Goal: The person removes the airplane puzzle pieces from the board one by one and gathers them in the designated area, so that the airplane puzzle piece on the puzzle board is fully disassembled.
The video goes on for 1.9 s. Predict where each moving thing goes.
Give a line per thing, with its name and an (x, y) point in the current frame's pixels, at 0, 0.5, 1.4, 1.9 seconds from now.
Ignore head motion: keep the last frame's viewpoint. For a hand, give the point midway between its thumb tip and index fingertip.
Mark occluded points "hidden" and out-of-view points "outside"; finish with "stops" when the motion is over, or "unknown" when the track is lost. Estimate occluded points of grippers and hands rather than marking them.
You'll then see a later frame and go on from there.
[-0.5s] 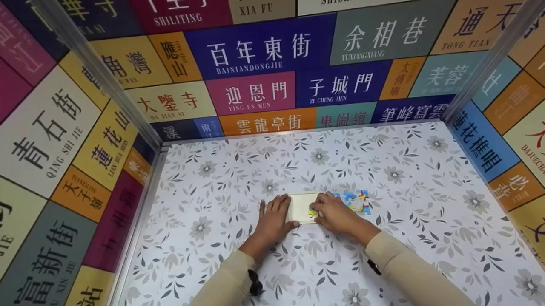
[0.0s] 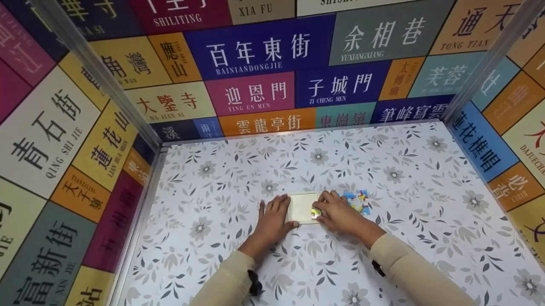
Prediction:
yellow and white puzzle piece: (316, 213) (326, 215) (357, 217) (368, 221)
right hand: (320, 209) (329, 210) (359, 212) (371, 218)

